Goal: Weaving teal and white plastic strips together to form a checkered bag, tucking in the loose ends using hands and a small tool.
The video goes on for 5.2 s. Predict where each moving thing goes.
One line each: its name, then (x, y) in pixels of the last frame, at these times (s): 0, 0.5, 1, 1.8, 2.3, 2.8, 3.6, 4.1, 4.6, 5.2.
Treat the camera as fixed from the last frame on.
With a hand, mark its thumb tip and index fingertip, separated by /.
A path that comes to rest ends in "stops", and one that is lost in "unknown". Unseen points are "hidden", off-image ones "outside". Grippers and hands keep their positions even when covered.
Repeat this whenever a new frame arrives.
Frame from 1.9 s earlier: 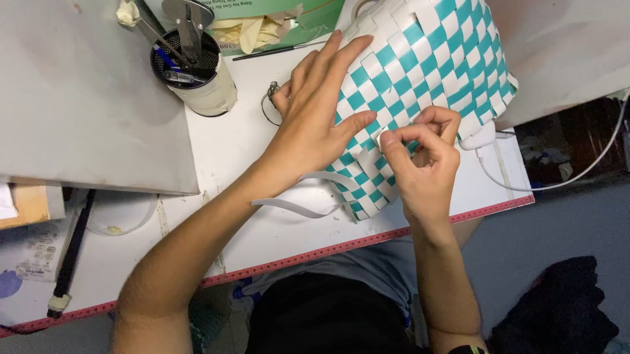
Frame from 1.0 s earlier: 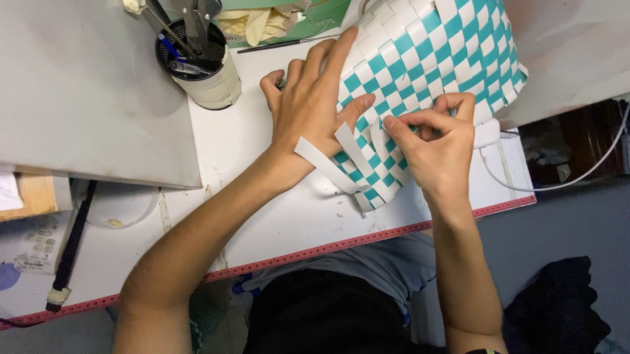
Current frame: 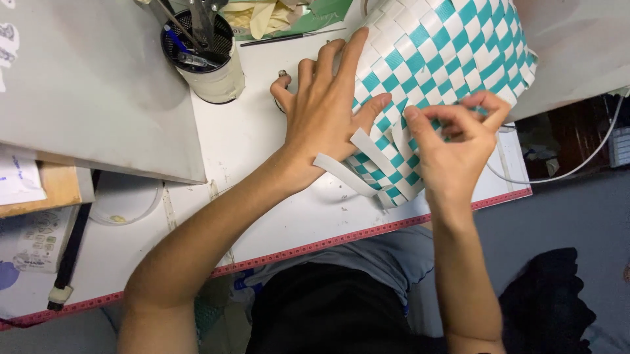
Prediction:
left hand: (387, 96)/(364, 33) (386, 96)/(366, 34) (389, 98)/(366, 35) (395, 98)/(369, 38) (397, 102)/(372, 35) (398, 103)/(373, 36) (400, 105)/(374, 36) (398, 105)/(376, 34) (398, 104)/(376, 33) (395, 96)/(376, 33)
right hand: (408, 107)/(419, 111) (409, 119)/(418, 122) (411, 117)/(421, 118) (416, 114)/(427, 112) (418, 106)/(430, 106) (417, 103)/(428, 93) (419, 107)/(432, 104) (421, 107)/(429, 104) (418, 102)/(426, 101) (423, 89)/(425, 105)

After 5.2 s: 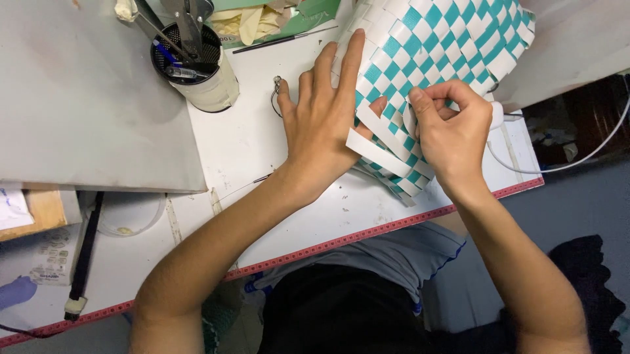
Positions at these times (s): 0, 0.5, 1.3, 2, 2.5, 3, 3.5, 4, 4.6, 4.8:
teal and white woven bag: (437, 69) (438, 70) (447, 78) (448, 80) (443, 88) (441, 89) (441, 88) (446, 87) (439, 95) (437, 97)
left hand: (384, 97)/(358, 35) (386, 100)/(360, 36) (387, 108)/(376, 32) (388, 108)/(372, 32) (387, 106)/(374, 25) (384, 110)/(372, 29) (388, 117)/(406, 66) (392, 109)/(383, 97) (366, 109)/(378, 110) (367, 106)/(376, 113)
right hand: (414, 87)/(418, 103) (403, 80)/(431, 96) (432, 133)/(434, 99) (482, 117)/(550, 99) (478, 156)/(454, 125) (453, 156)/(443, 146) (448, 151)/(441, 132) (430, 161)/(435, 165) (432, 173)/(447, 198) (432, 185)/(439, 201)

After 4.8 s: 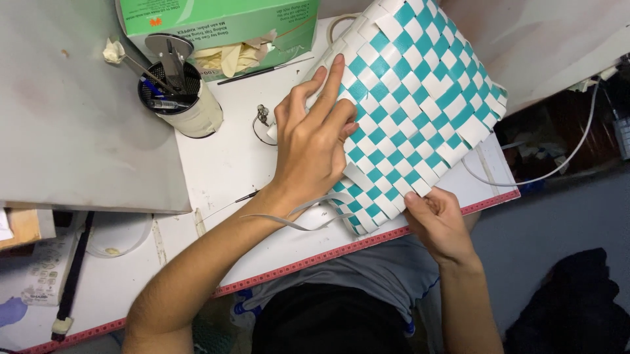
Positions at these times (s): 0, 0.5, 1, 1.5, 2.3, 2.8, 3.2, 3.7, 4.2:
left hand: (338, 124)/(344, 130) (336, 122)/(342, 129) (351, 121)/(345, 124) (337, 121)/(344, 118) (340, 120)/(345, 118) (321, 109)/(331, 93) (334, 117)/(334, 94) (343, 119)/(340, 115) (371, 147)/(349, 159)
right hand: (407, 195)/(415, 210) (402, 189)/(392, 179) (407, 193)/(423, 219) (408, 203)/(424, 225) (412, 190)/(408, 207) (410, 190)/(400, 209) (411, 191)/(410, 213) (411, 187)/(406, 212) (411, 185)/(405, 212)

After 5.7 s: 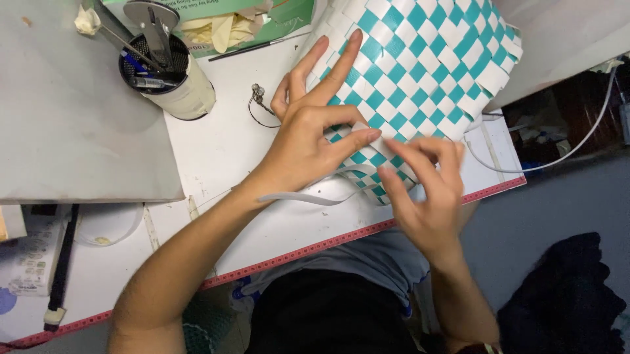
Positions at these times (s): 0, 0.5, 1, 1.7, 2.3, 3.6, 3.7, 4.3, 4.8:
teal and white woven bag: (408, 83) (408, 82) (413, 80) (409, 77) (407, 70) (405, 68) (405, 67) (406, 66) (402, 62)
left hand: (381, 133)/(361, 149) (365, 133)/(375, 128) (361, 134)/(377, 108) (352, 136)/(377, 104) (349, 138)/(377, 99) (341, 145)/(380, 97) (392, 138)/(378, 96) (361, 137)/(376, 126) (365, 128)/(363, 136)
right hand: (384, 165)/(389, 140) (394, 156)/(402, 178) (387, 150)/(393, 160) (383, 140)/(388, 148) (382, 124)/(395, 147) (396, 134)/(397, 135) (394, 131)/(393, 132) (386, 132)/(391, 137) (384, 140)/(391, 148)

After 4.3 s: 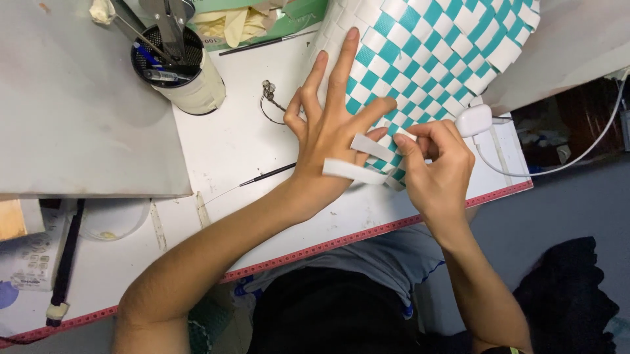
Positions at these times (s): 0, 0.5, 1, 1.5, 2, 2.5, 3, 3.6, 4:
left hand: (376, 137)/(392, 127) (379, 128)/(378, 136) (366, 136)/(375, 138) (369, 113)/(364, 122) (379, 111)/(363, 127) (370, 107)/(356, 125) (363, 105)/(350, 120) (368, 107)/(350, 125) (369, 108)/(350, 126)
right hand: (401, 133)/(405, 137) (399, 140)/(405, 149) (423, 154)/(406, 136) (423, 155)/(409, 161) (440, 161)/(418, 135) (425, 160)/(416, 148) (433, 158)/(421, 138) (437, 152)/(438, 162) (441, 149)/(432, 152)

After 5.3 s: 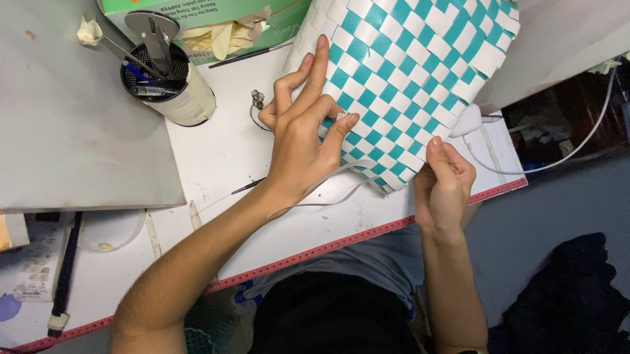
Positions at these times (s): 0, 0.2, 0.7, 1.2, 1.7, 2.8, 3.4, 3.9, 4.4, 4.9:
left hand: (354, 113)/(333, 133) (355, 113)/(333, 135) (355, 115)/(342, 136) (348, 105)/(360, 140) (349, 121)/(355, 72) (356, 123)/(353, 75) (357, 123)/(352, 75) (341, 126)/(347, 73) (321, 118)/(343, 68) (331, 112)/(347, 80)
right hand: (433, 140)/(419, 147) (435, 144)/(416, 133) (419, 152)/(443, 148) (362, 131)/(367, 133) (369, 135)/(377, 137) (375, 143)/(380, 143) (368, 136)/(376, 138) (366, 121)/(376, 131) (360, 114)/(378, 129) (443, 140)/(494, 133)

